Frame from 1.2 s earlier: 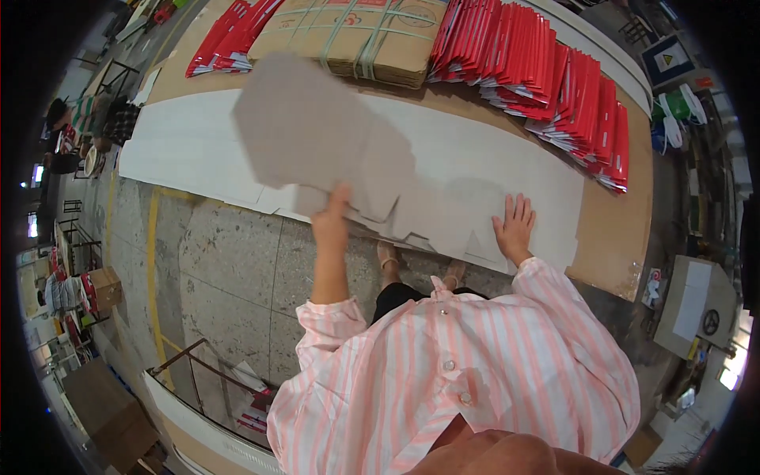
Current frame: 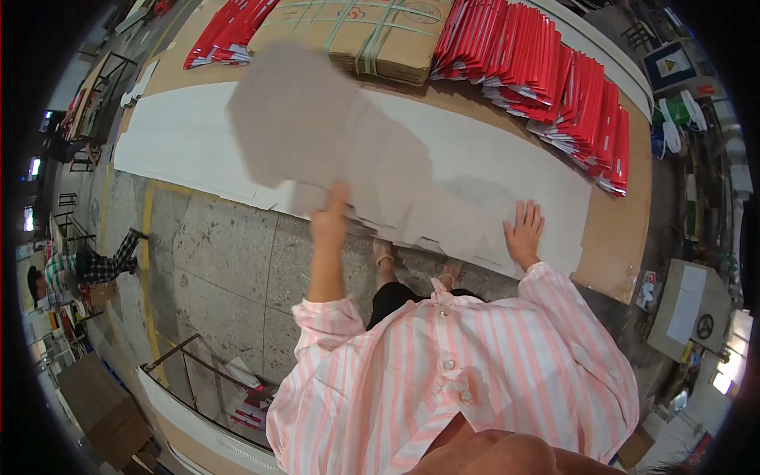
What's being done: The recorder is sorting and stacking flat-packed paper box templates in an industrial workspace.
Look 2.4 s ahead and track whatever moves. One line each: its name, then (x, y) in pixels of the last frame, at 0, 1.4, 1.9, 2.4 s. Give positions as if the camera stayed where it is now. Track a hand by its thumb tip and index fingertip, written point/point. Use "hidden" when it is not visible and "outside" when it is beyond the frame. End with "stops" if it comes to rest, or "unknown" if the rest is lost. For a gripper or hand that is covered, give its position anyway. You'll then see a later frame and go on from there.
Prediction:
grey die-cut cardboard template: (315, 133) (323, 179) stops
left hand: (345, 198)/(336, 184) (298, 193)/(294, 191) stops

